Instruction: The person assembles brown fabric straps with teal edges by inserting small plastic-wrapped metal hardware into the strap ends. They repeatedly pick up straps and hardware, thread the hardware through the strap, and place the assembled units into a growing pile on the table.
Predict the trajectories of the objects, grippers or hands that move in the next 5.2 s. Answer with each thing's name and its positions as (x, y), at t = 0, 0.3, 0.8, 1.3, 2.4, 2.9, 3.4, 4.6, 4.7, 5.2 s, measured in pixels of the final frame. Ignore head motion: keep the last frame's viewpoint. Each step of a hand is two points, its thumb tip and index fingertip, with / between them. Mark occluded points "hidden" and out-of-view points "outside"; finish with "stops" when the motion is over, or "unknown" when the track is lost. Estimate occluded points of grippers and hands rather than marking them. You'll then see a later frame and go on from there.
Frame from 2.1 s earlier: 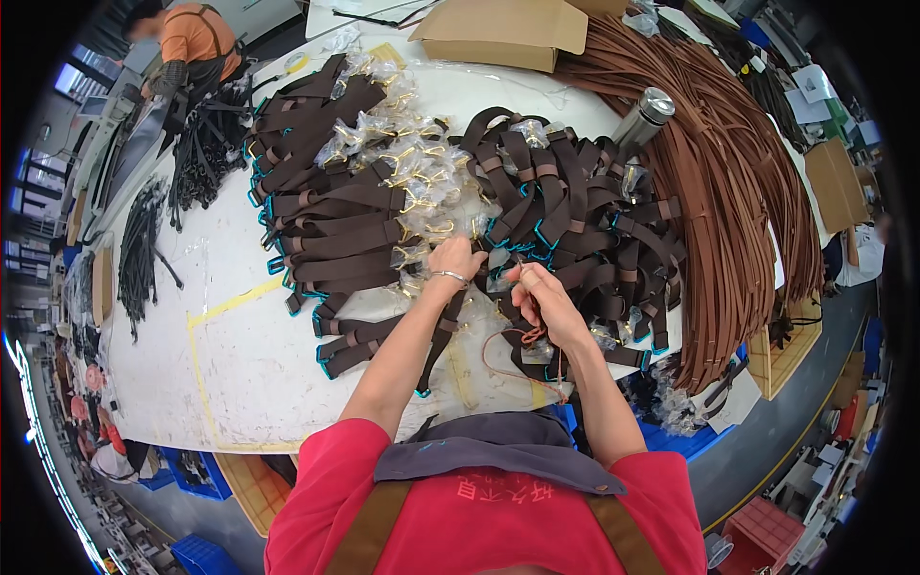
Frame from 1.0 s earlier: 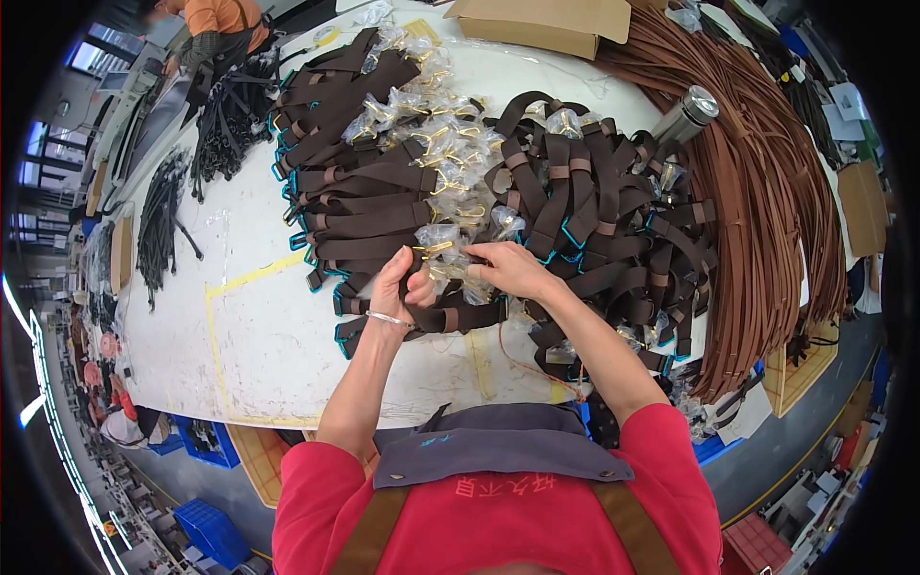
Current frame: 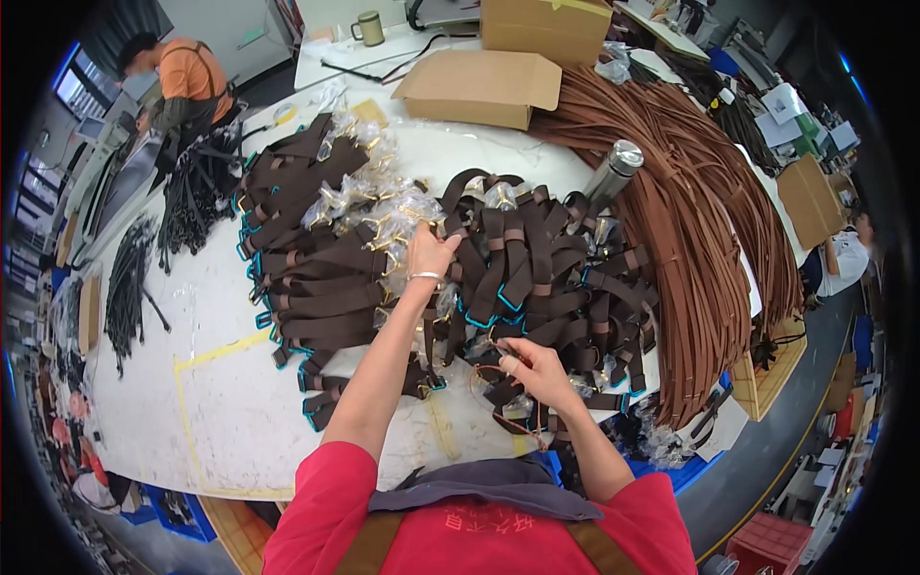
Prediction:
thread snips with orange cord: (509, 351) (518, 367) (443, 252) (440, 305) (541, 352) (571, 335) (498, 349) (425, 290) (420, 301) (436, 314)
brown strap with teal buckle: (433, 298) (444, 268) (403, 389) (383, 382) (419, 342) (419, 342) (419, 342) hidden hidden hidden
small bunch of brown straps with teal buckles: hidden hidden hidden hidden (454, 208) (449, 183) (419, 407) (408, 388) (391, 391) (364, 388)
left hand: (454, 239)/(436, 236) (445, 229)/(428, 210) (407, 336)/(426, 335) (344, 312)/(380, 306) (454, 173)/(447, 166) (472, 171)/(459, 164) (401, 413)/(398, 405) (411, 378)/(423, 376) (393, 375)/(397, 389) (363, 365)/(371, 363)
right hand: (503, 361)/(503, 345) (511, 376)/(507, 358) (445, 234)/(430, 247) (442, 317)/(430, 297) (534, 360)/(528, 341) (566, 337)/(557, 317) (501, 342)/(488, 338) (427, 276)/(415, 283) (419, 295)/(413, 300) (443, 321)/(437, 311)

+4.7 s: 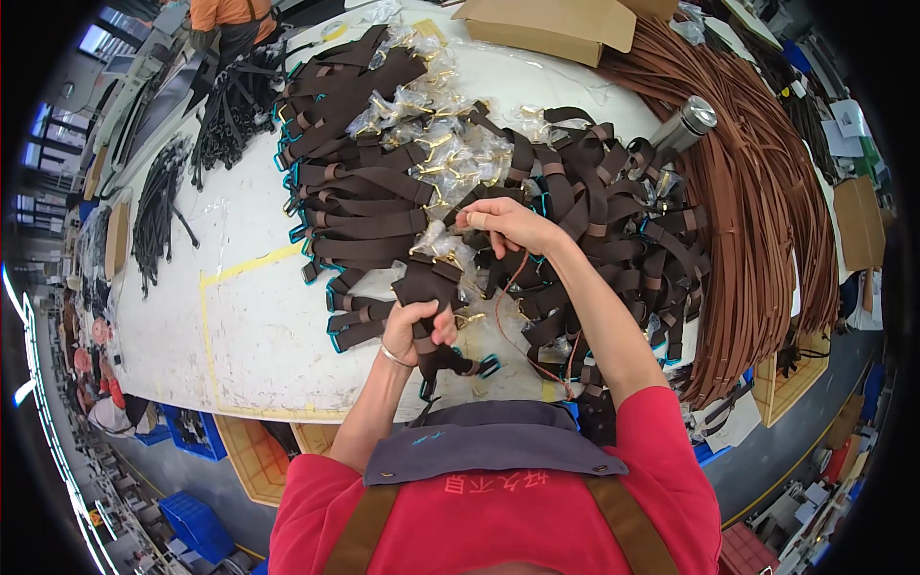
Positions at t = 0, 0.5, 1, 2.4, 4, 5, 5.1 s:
thread snips with orange cord: (470, 224) (484, 241) (489, 265) (467, 369) hidden (679, 326) (678, 321)
small bunch of brown straps with teal buckles: (427, 316) (400, 311) (391, 334) (394, 320) (364, 255) stops
left hand: (432, 299)/(434, 315) (401, 285)/(409, 284) (399, 318)/(401, 319) (392, 336)/(388, 314) (532, 279)/(528, 268) (585, 292)/(584, 283) (581, 299)/(579, 289)
right hand: (470, 217)/(462, 223) (491, 249)/(486, 238) (495, 282)/(485, 257) (461, 378)/(458, 380) (788, 542)/(766, 546) (690, 317)/(659, 319) (689, 311)/(658, 314)

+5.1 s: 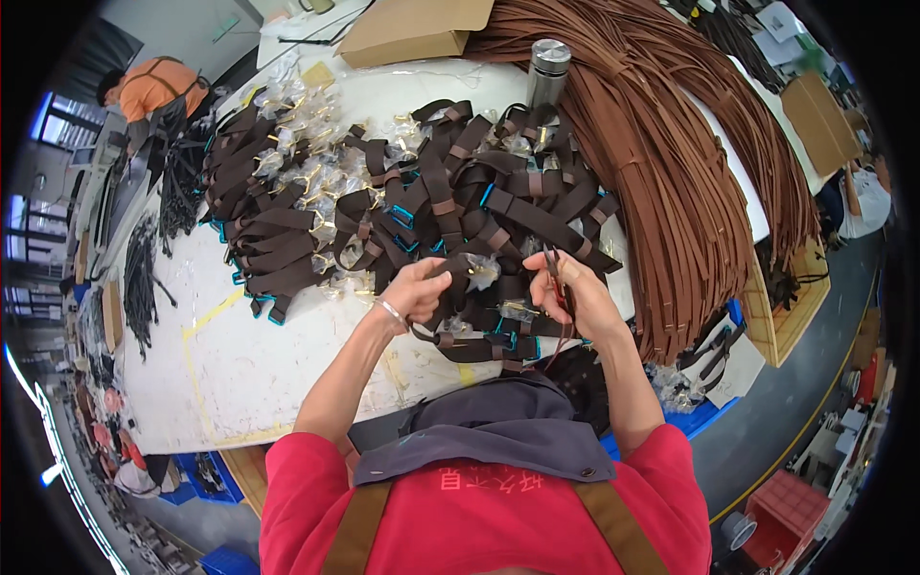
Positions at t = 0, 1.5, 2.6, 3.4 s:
thread snips with orange cord: (553, 269) (497, 226) (575, 262) (559, 245)
brown strap with wrapped gold clasp: (434, 298) (413, 255) (450, 275) (463, 260)
brown strap with wrapped gold clasp: hidden hidden (543, 280) (503, 243)
left hand: (450, 273)/(455, 265) (418, 219)/(419, 212) (432, 272)/(445, 211) (500, 240)/(504, 192)
right hand: (561, 255)/(528, 268) (496, 238)/(484, 228) (561, 274)/(571, 254) (546, 226)/(528, 241)

